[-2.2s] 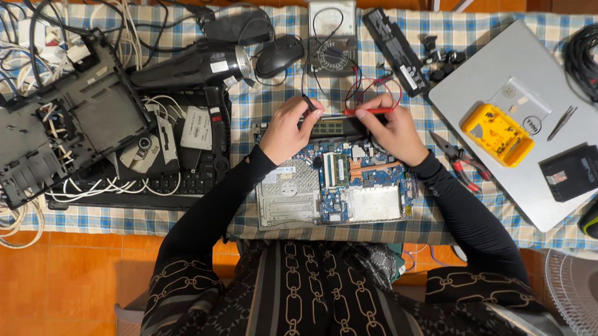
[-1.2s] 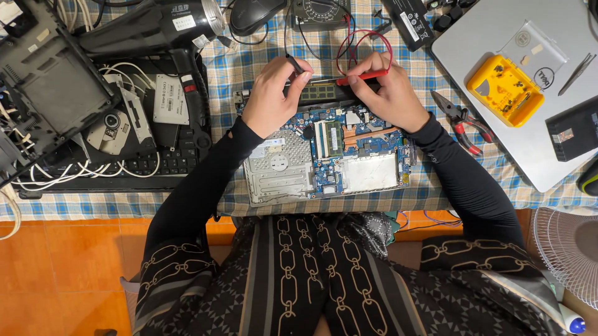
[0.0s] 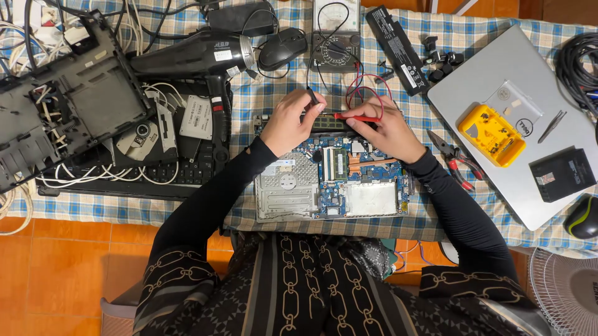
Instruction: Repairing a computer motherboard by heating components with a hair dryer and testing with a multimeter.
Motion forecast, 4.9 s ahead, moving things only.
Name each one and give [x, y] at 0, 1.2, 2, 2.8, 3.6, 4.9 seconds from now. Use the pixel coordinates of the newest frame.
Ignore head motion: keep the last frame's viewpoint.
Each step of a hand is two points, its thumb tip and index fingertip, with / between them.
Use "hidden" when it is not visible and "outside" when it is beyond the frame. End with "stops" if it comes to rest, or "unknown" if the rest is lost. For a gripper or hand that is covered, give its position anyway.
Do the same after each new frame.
red multimeter probe: [359, 119] [360, 118] [358, 121] [357, 121] [360, 121] [380, 113]
right hand: [348, 125]/[345, 116] [350, 124]/[346, 118] [349, 128]/[344, 120] [348, 127]/[343, 119] [351, 128]/[349, 120] [366, 113]/[359, 107]

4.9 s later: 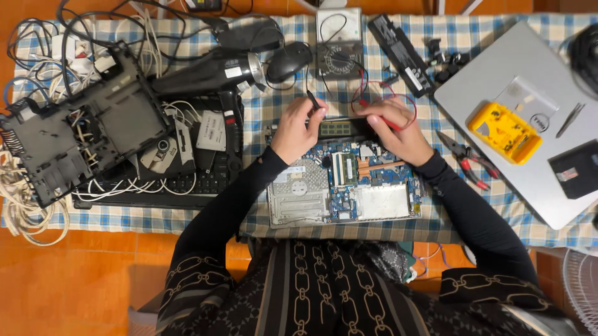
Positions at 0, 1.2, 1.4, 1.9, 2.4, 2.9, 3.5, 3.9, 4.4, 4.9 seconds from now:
black multimeter probe: [314, 102] [314, 96] [307, 88] [299, 86] [296, 93] [306, 104] [296, 101] [294, 104] [299, 102] [296, 99]
red multimeter probe: [383, 118] [372, 138] [351, 117] [343, 112] [342, 117] [356, 124] [364, 129] [364, 132] [363, 128] [362, 128]
green RAM stick: [335, 129] [335, 129] [335, 129] [335, 129] [326, 123] [330, 117] [329, 111] [327, 114] [327, 111] [324, 107]
left hand: [322, 109]/[321, 106] [316, 103]/[313, 106] [310, 100]/[308, 104] [303, 97]/[301, 102] [317, 111]/[302, 104] [324, 121]/[309, 114] [319, 114]/[300, 111] [320, 120]/[303, 108] [319, 118]/[309, 103] [318, 113]/[301, 104]
right hand: [369, 118]/[362, 113] [363, 136]/[357, 127] [344, 117]/[342, 111] [333, 120]/[333, 107] [330, 125]/[334, 114] [336, 121]/[335, 111] [338, 128]/[343, 107] [336, 126]/[342, 106] [334, 125]/[339, 106] [334, 122]/[342, 101]

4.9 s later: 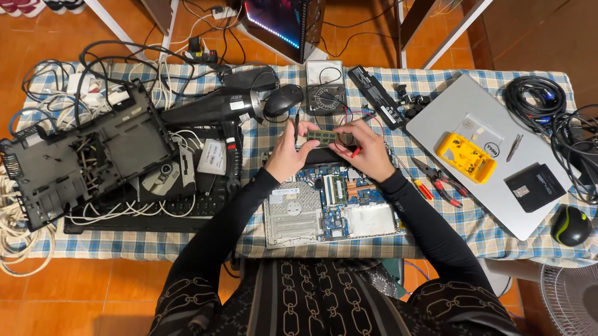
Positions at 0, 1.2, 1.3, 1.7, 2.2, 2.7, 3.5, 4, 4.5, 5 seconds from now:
black multimeter probe: [296, 130] [290, 127] [290, 127] [288, 128] [287, 124] [281, 117] [301, 118] [307, 121] stops
red multimeter probe: [356, 152] [355, 152] [356, 152] [354, 150] [350, 152] [366, 143] [388, 135] [374, 147] [343, 211] [334, 213]
green RAM stick: [321, 136] [323, 134] [324, 132] [325, 130] [325, 132] [338, 121] [356, 130] [354, 138] [333, 141] [333, 141]
left hand: [316, 142]/[301, 134] [313, 140]/[299, 132] [312, 139]/[299, 132] [312, 140]/[297, 132] [312, 133]/[298, 126] [292, 120]/[296, 123] [303, 122]/[307, 122] [309, 126]/[314, 124] [306, 126]/[310, 125] [305, 127]/[310, 131]
right hand: [331, 148]/[337, 130] [332, 145]/[339, 129] [334, 143]/[339, 127] [336, 140]/[339, 122] [332, 143]/[337, 127] [345, 132]/[350, 118] [367, 136]/[369, 125] [353, 148]/[352, 129] [337, 220]/[341, 197] [328, 221]/[333, 201]

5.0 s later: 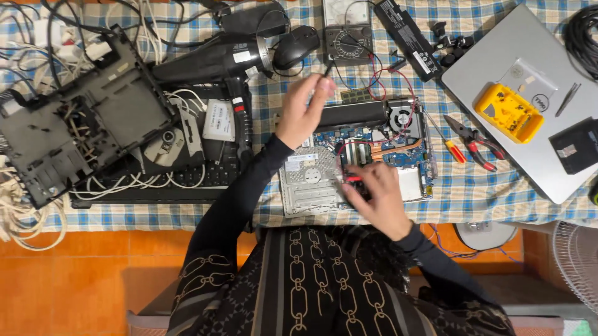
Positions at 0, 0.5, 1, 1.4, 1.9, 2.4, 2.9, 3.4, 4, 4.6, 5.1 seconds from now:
black multimeter probe: [326, 73] [322, 68] [322, 66] [325, 68] [326, 67] [327, 68] [326, 66] [322, 70] [303, 70] [333, 81] [343, 99]
red multimeter probe: [353, 178] [371, 94] [381, 79] [396, 88] [379, 80] [377, 82] [379, 74] [421, 90] [503, 62] [370, 191] [361, 177]
green RAM stick: [356, 95] [355, 95] [370, 90] [375, 96] [370, 92] [370, 94] [372, 91] [406, 102] [483, 62] [472, 71] [463, 78]
open laptop chassis with blue motherboard: [353, 160] [353, 160] [353, 160] [353, 160] [353, 160] [353, 160] [353, 160] [353, 160] [353, 160] [352, 154] [348, 138]
left hand: [324, 79]/[329, 83] [322, 79]/[323, 86] [323, 79]/[325, 88] [325, 80]/[326, 89] [326, 79]/[326, 89] [326, 82]/[326, 90] [326, 79]/[326, 88] [323, 80]/[325, 89] [310, 77]/[315, 80] [331, 89]/[334, 88] [348, 112]/[351, 106]
right hand: [346, 186]/[352, 165] [372, 96]/[365, 86] [375, 84]/[378, 77] [386, 92]/[387, 84] [372, 92]/[384, 78] [371, 97]/[378, 80] [369, 95]/[380, 77] [404, 98]/[413, 85] [485, 67]/[497, 63] [358, 214]/[367, 181] [354, 200]/[359, 168]

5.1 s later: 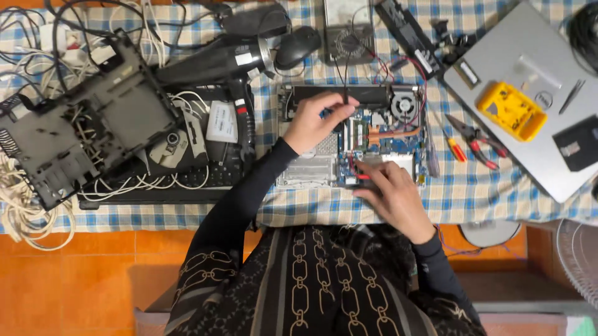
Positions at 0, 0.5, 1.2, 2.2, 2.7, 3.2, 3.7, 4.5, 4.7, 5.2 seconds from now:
black multimeter probe: [346, 97] [341, 98] [337, 98] [333, 97] [337, 97] [338, 95] [337, 94] [338, 96] [340, 97] [344, 97]
red multimeter probe: [363, 175] [464, 134] [419, 100] [409, 117] [437, 85] [442, 137] [361, 150] [348, 164] stops
left hand: [350, 110]/[354, 104] [346, 111]/[349, 108] [343, 109]/[344, 107] [341, 110]/[343, 97] [342, 113]/[347, 89] [343, 111]/[346, 87] [340, 109]/[344, 84] [344, 113]/[346, 85] [342, 116]/[343, 88] [344, 118]/[342, 95]
right hand: [357, 198]/[362, 166] [453, 126]/[448, 115] [409, 99]/[406, 86] [404, 120]/[397, 115] [431, 89]/[427, 79] [435, 133]/[437, 139] [353, 153]/[352, 138] [341, 165]/[336, 150] stops

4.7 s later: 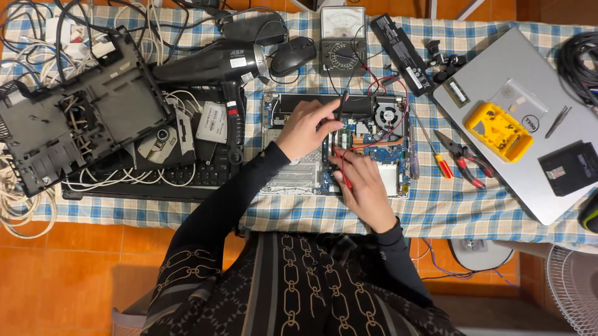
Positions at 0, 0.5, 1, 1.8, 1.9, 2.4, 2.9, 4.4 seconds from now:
right hand: [336, 173]/[332, 157] [336, 175]/[334, 157] [339, 174]/[335, 159] [338, 175]/[333, 163] [338, 174]/[333, 161] [337, 176]/[334, 164] [340, 177]/[334, 164] [347, 170]/[345, 152]

